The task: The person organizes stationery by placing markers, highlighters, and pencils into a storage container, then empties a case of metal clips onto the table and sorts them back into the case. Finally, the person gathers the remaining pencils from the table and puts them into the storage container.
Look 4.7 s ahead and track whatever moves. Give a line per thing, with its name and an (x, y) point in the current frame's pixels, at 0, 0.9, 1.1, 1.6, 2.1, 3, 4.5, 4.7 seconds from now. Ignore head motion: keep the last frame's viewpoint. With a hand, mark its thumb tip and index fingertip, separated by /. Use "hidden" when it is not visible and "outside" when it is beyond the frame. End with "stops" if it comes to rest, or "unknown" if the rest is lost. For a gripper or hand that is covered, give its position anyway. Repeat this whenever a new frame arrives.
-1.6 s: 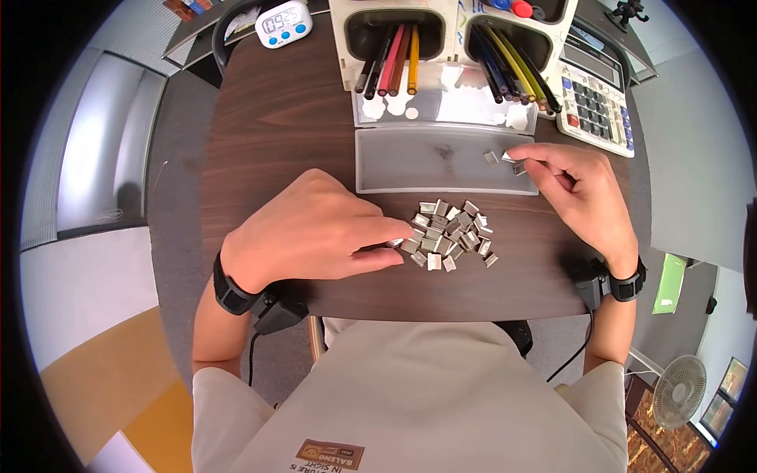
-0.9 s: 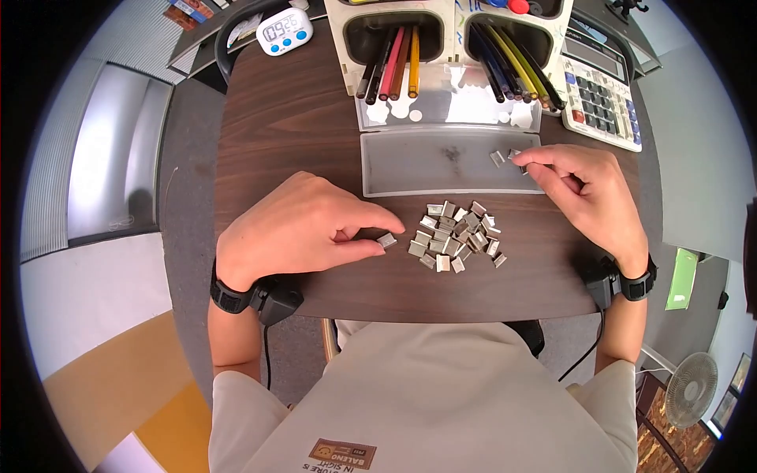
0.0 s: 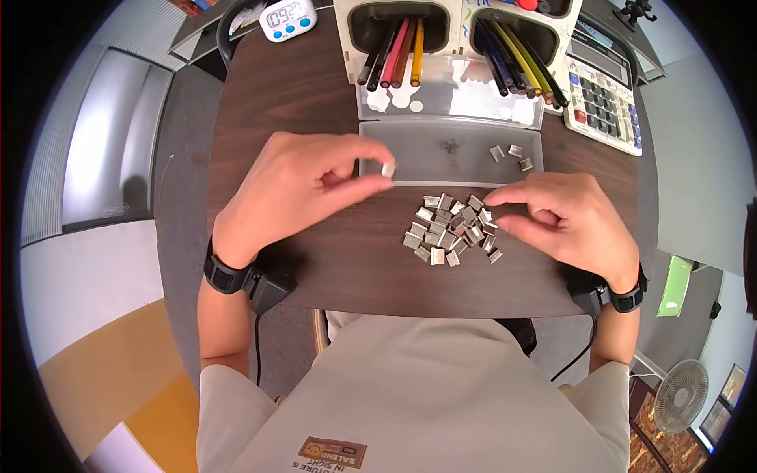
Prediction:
small silver metal clip: (388, 170) (389, 139) stops
small silver metal clip: (485, 216) (494, 196) (479, 150) stops
small silver metal clip: (474, 235) (474, 235) (474, 235) (477, 239) (499, 153) stops
left hand: (378, 187)/(387, 163) (377, 162)/(385, 149) (376, 160)/(381, 149) (380, 156)/(384, 146) (374, 160)/(377, 150) unknown
right hand: (508, 219)/(497, 199) (506, 209)/(502, 192) (508, 209)/(500, 186) (494, 246)/(487, 227) (509, 190)/(505, 156) (487, 242)/(474, 215) (492, 230)/(475, 207) (484, 235)/(467, 214)

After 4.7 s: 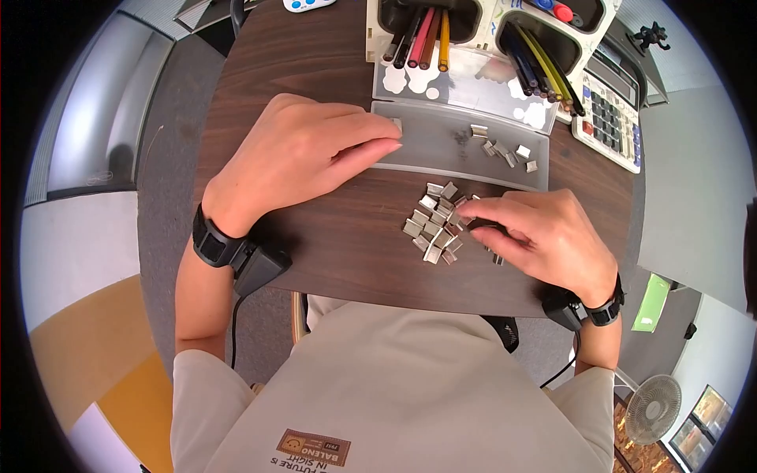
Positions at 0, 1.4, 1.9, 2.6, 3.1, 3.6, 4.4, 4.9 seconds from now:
small silver metal clip: (444, 238) (442, 235) (440, 241) (452, 224) (492, 173) stops
small silver metal clip: (413, 228) (413, 228) (413, 228) (413, 228) hidden hidden (402, 137) (402, 134)
small silver metal clip: (433, 253) (433, 253) (433, 253) (433, 253) (433, 253) (433, 253) (433, 253) (428, 268)
right hand: (482, 234)/(468, 211) (467, 252)/(468, 239) (462, 251)/(454, 231) (469, 230)/(469, 217) (505, 175)/(506, 159) (507, 178)/(508, 163) (484, 234)/(477, 216) (437, 280)/(438, 256)

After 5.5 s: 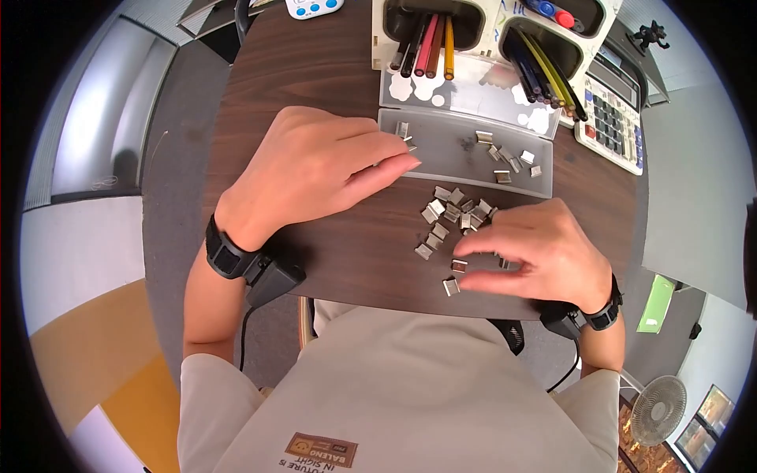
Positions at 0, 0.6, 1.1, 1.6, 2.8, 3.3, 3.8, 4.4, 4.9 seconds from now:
small silver metal clip: (451, 286) (454, 264) (512, 147) (512, 148) (512, 148) (512, 148) (512, 148) hidden hidden
small silver metal clip: (470, 235) (470, 235) (470, 235) (470, 235) (467, 238) (466, 237) (519, 171) (519, 175) (519, 180)
left hand: (399, 162)/(395, 151) (396, 157)/(393, 148) (414, 215)/(421, 203) (416, 237)/(436, 223) (415, 207)/(433, 197) (416, 208)/(431, 198) (415, 204)/(432, 196) (411, 200)/(429, 189) (411, 198)/(429, 188)
right hand: (469, 276)/(473, 249) (470, 271)/(467, 259) (524, 170)/(525, 142) (511, 199)/(504, 185) (481, 247)/(469, 230) (474, 249)/(475, 231) (530, 181)/(530, 160) (530, 195)/(519, 180) (507, 260)/(504, 240)

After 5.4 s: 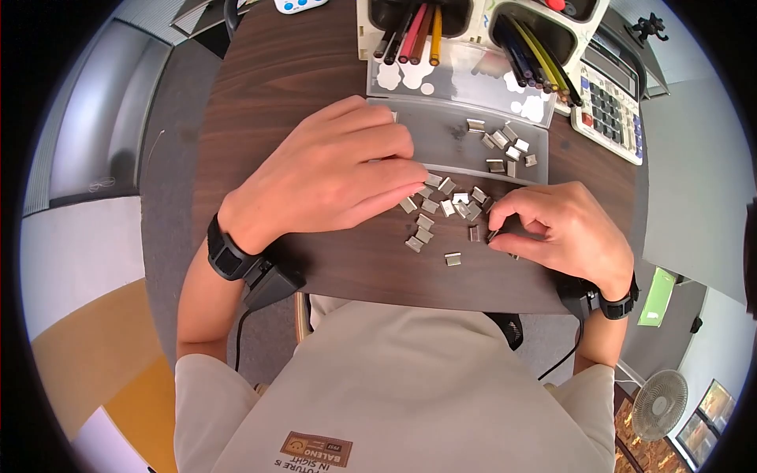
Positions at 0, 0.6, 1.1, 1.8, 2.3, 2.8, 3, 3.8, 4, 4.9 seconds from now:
small silver metal clip: (492, 234) (501, 202) (499, 209) (498, 212) (522, 144) hidden hidden hidden hidden hidden
small silver metal clip: hidden hidden hidden hidden (524, 210) (524, 210) (523, 211) (518, 216) (509, 201) (525, 174)
small silver metal clip: (433, 180) (433, 180) (433, 180) (433, 180) (433, 180) (424, 187) (426, 163) hidden hidden hidden
left hand: (399, 188)/(415, 175) (398, 189)/(413, 176) (399, 188)/(417, 176) (398, 190)/(412, 179) (403, 206)/(413, 193) (405, 199)/(415, 192) (403, 175)/(413, 169) (394, 153)/(404, 144) (393, 154)/(403, 145) (393, 162)/(405, 153)
right hand: (504, 241)/(505, 225) (518, 213)/(511, 193) (515, 216)/(509, 198) (511, 219)/(508, 202) (533, 169)/(532, 134) (523, 181)/(519, 153) (517, 198)/(513, 178) (537, 221)/(533, 208) (531, 220)/(528, 204) (536, 184)/(535, 166)

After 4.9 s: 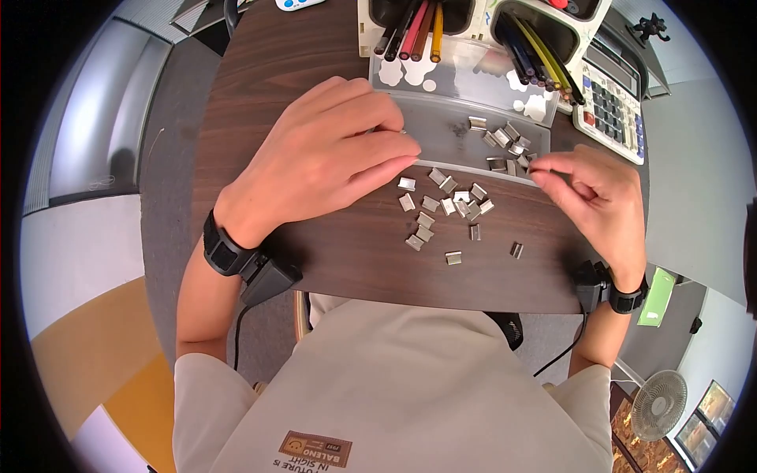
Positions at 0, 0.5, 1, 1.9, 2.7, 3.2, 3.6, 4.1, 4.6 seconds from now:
small silver metal clip: (473, 212) (473, 212) (473, 212) (473, 212) (472, 213) (489, 141) (477, 137) stops
small silver metal clip: (478, 190) (478, 190) (478, 190) (478, 190) (478, 190) (478, 190) (478, 190) (477, 207) (509, 156)
right hand: (539, 181)/(539, 163) (512, 210)/(504, 192) (504, 214)/(500, 200) (505, 211)/(502, 196) (487, 224)/(488, 202) (509, 186)/(509, 155) (499, 201)/(492, 179) (495, 213)/(491, 198) (515, 172)/(512, 155)

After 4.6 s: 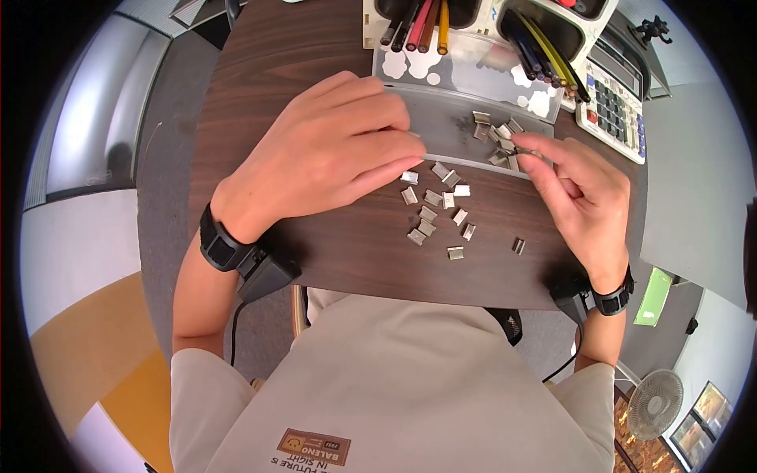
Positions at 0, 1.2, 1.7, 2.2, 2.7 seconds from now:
small silver metal clip: (461, 190) (470, 202) (521, 146) hidden hidden
left hand: (402, 158)/(410, 149) (401, 159)/(410, 149) (399, 160)/(406, 152) (399, 174)/(409, 165) (394, 190)/(401, 179)
right hand: (519, 167)/(516, 150) (484, 207)/(480, 191) (525, 158)/(525, 127) (529, 159)/(522, 140) (525, 161)/(518, 142)

